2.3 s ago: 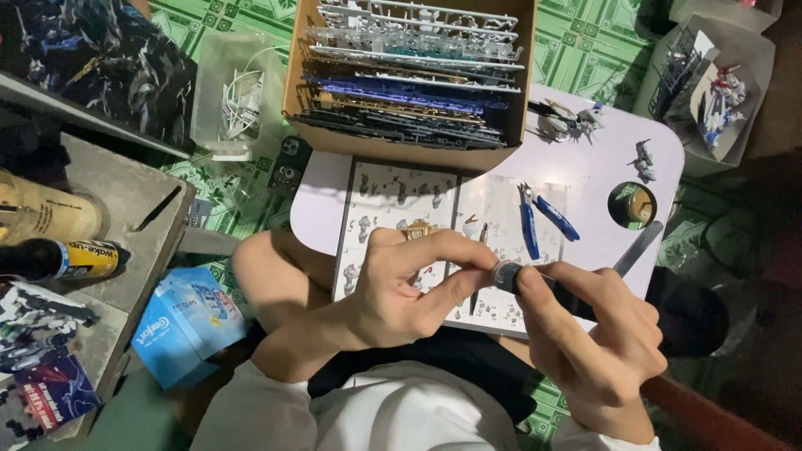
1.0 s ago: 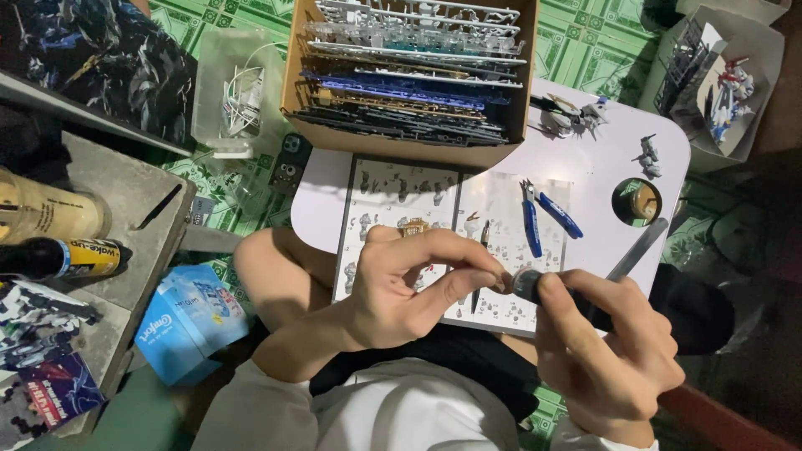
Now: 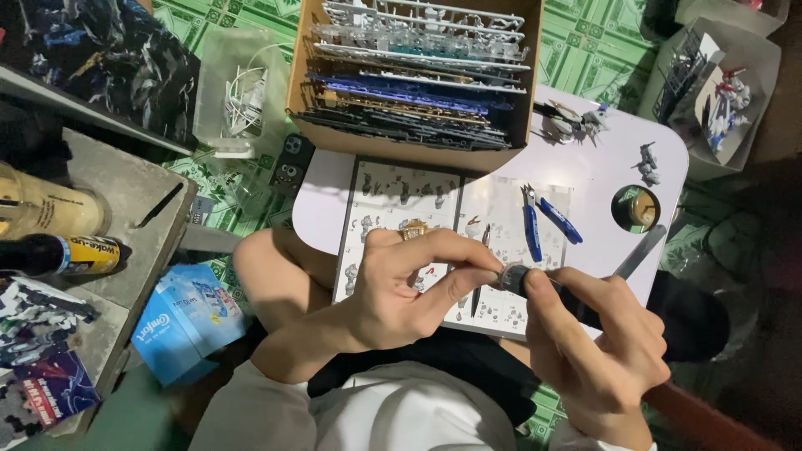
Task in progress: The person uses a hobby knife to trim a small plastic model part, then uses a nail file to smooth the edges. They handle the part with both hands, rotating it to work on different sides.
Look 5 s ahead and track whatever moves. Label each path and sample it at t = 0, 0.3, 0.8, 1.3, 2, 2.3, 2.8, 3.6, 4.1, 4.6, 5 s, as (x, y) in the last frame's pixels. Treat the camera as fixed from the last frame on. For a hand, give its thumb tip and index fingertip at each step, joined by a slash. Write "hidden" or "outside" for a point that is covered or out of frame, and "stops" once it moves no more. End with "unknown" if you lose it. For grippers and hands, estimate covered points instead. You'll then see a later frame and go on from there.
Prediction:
black nail file: (568, 298) (569, 299) (568, 299) (590, 309) (602, 364) (614, 365) (605, 365) (582, 274) (522, 271) (542, 252) (565, 242)
small gold model part: (500, 276) (503, 275) (502, 275) (513, 287) (519, 290) (536, 312) (527, 324) (538, 253) (505, 254) hidden hidden
small gold model part: (474, 219) (474, 219) (474, 219) (474, 219) (474, 219) (474, 219) (474, 219) (474, 219) (474, 219) (493, 217) (517, 213)
left hand: (491, 277)/(497, 263) (492, 274)/(497, 263) (493, 275)/(496, 262) (506, 284)/(509, 277) (476, 254)/(480, 246) (479, 289)/(485, 287) (496, 314)/(531, 307) (446, 250)/(448, 251) (467, 229)/(467, 217) (456, 227)/(458, 229) (478, 223)/(478, 220)
right hand: (539, 283)/(533, 277) (541, 284)/(534, 277) (537, 285)/(532, 276) (527, 293)/(531, 266) (536, 291)/(544, 286) (552, 314)/(549, 301) (543, 320)/(538, 305) (546, 254)/(541, 261) (518, 267)/(516, 257) (531, 259)/(537, 231) (535, 243)/(529, 221)

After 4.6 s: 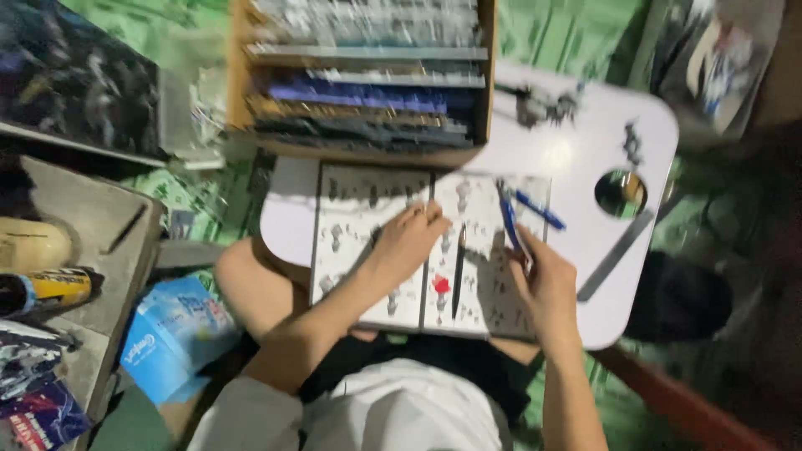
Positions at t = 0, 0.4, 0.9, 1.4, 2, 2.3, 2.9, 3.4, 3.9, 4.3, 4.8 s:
black nail file: (525, 251) (544, 242) (617, 296) (664, 264) (621, 189) (615, 177) (616, 167) (622, 150) (617, 106) (646, 110) (602, 165)
small gold model part: (460, 227) (474, 231) (511, 241) (590, 176) (562, 138) (550, 129) (543, 120) (546, 104) (113, 41) outside (499, 111)
left hand: (437, 228)/(439, 229) (453, 227)/(454, 223) (480, 248)/(492, 236) (553, 180)/(577, 164) (526, 131)/(543, 119) (526, 132)/(548, 121) (530, 128)/(547, 101) (531, 107)/(548, 85) (252, 27)/outside outside (468, 93)/(485, 83)
right hand: (514, 258)/(518, 229) (512, 246)/(506, 222) (521, 239)/(528, 223) (594, 197)/(626, 172) (580, 180)/(594, 151) (577, 161)/(583, 152) (580, 155)/(580, 138) (595, 132)/(608, 104) (605, 86)/(608, 38) (626, 80)/(637, 32) (573, 158)/(573, 136)

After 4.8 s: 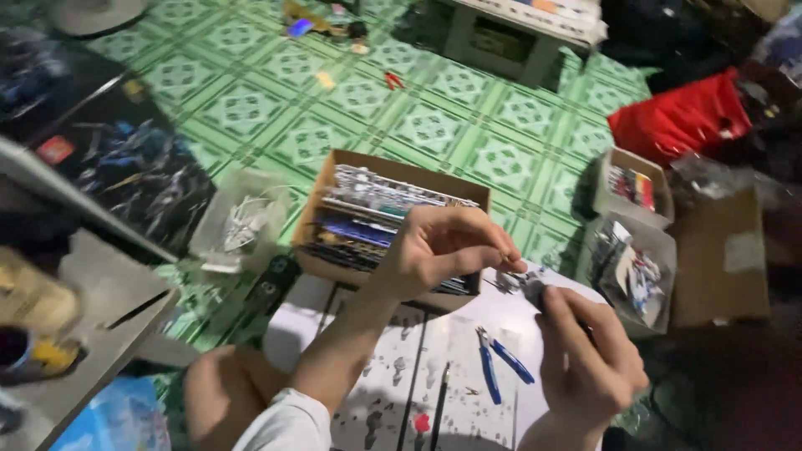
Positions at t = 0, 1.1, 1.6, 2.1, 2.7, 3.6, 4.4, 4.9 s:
black nail file: (566, 316) (572, 319) (571, 318) (571, 317) (569, 318) (570, 320) (574, 331) (572, 331)
small gold model part: (514, 269) (529, 273) (527, 275) (528, 276) (526, 279) (527, 279) (530, 289) (527, 290)
left hand: (494, 257)/(504, 254) (521, 273)/(531, 266) (515, 270)/(528, 267) (515, 274)/(526, 266) (513, 275)/(525, 268) (515, 278)/(528, 269) (509, 283)/(526, 276) (507, 282)/(528, 277)
right hand: (549, 309)/(548, 295) (547, 306)/(554, 295) (546, 304)/(551, 295) (546, 304)/(548, 293) (544, 305)/(547, 295) (547, 309)/(550, 298) (552, 317)/(556, 310) (546, 318)/(552, 310)

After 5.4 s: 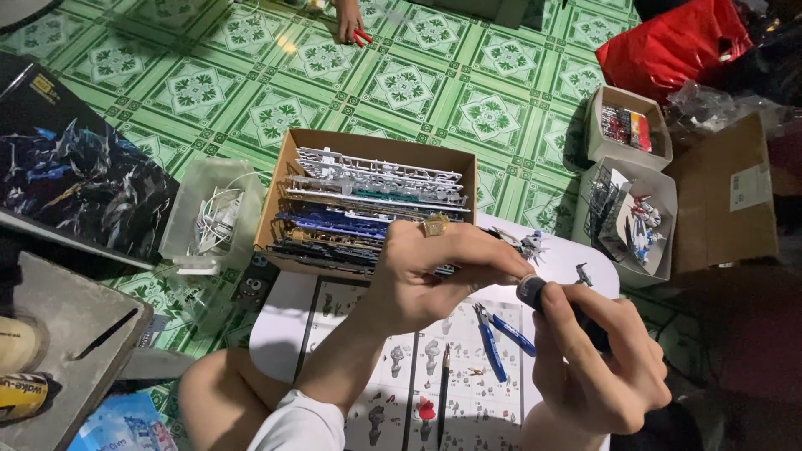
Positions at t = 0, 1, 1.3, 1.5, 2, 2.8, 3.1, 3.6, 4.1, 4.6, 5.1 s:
black nail file: (578, 319) (601, 311) (606, 329) (616, 325) (611, 316) (626, 311) (629, 326) (624, 317) (624, 311) (619, 319) (616, 344)
small gold model part: (523, 281) (537, 285) (563, 313) (566, 311) (564, 304) (572, 289) (572, 290) (559, 288) (566, 292) (560, 304) (555, 310)
left hand: (507, 273)/(521, 268) (524, 284)/(532, 278) (555, 305)/(563, 299) (552, 301)/(565, 297) (562, 327)/(569, 288) (529, 288)/(529, 283) (566, 308)/(564, 289) (544, 297)/(546, 279) (542, 291)/(540, 275) (549, 309)/(553, 302) (553, 320)/(547, 283)
right hand: (545, 304)/(551, 295) (589, 322)/(594, 281) (583, 320)/(552, 310) (581, 312)/(562, 325) (576, 303)/(559, 311) (589, 297)/(572, 311) (577, 300)/(568, 307) (578, 296)/(566, 311) (584, 299)/(566, 312) (574, 311)/(557, 326) (563, 310)/(552, 317)

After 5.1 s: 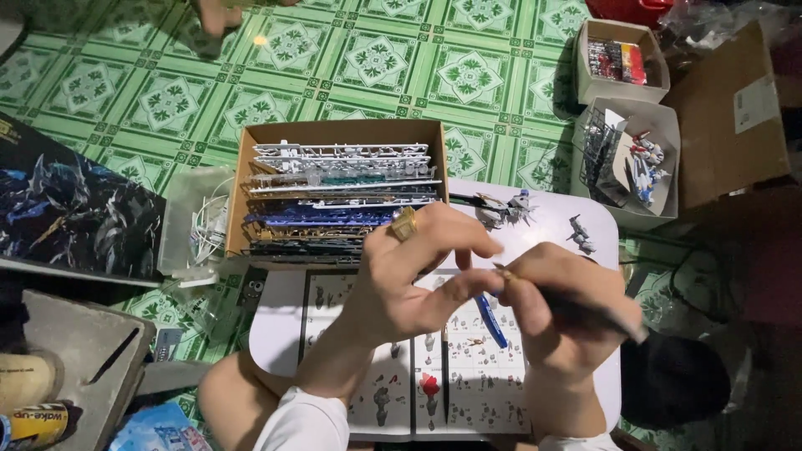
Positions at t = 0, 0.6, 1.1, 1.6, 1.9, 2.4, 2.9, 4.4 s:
black nail file: (574, 304) (588, 314) (597, 335) (599, 331) (543, 302) (545, 282) stops
small gold model part: (504, 278) (480, 295) (506, 307) (507, 306) (486, 289) (478, 272) (478, 274) (482, 280)
left hand: (492, 292)/(491, 252) (470, 291)/(473, 287) (472, 292)/(496, 294) (489, 303)/(502, 292) (462, 294)/(477, 290) (445, 265)/(466, 261) (432, 274)/(470, 270) (449, 272)/(471, 269)
right hand: (516, 276)/(510, 285) (524, 314)/(543, 264) (525, 311)/(518, 297) (523, 305)/(520, 295) (541, 322)/(540, 268) (512, 272)/(512, 265) stops

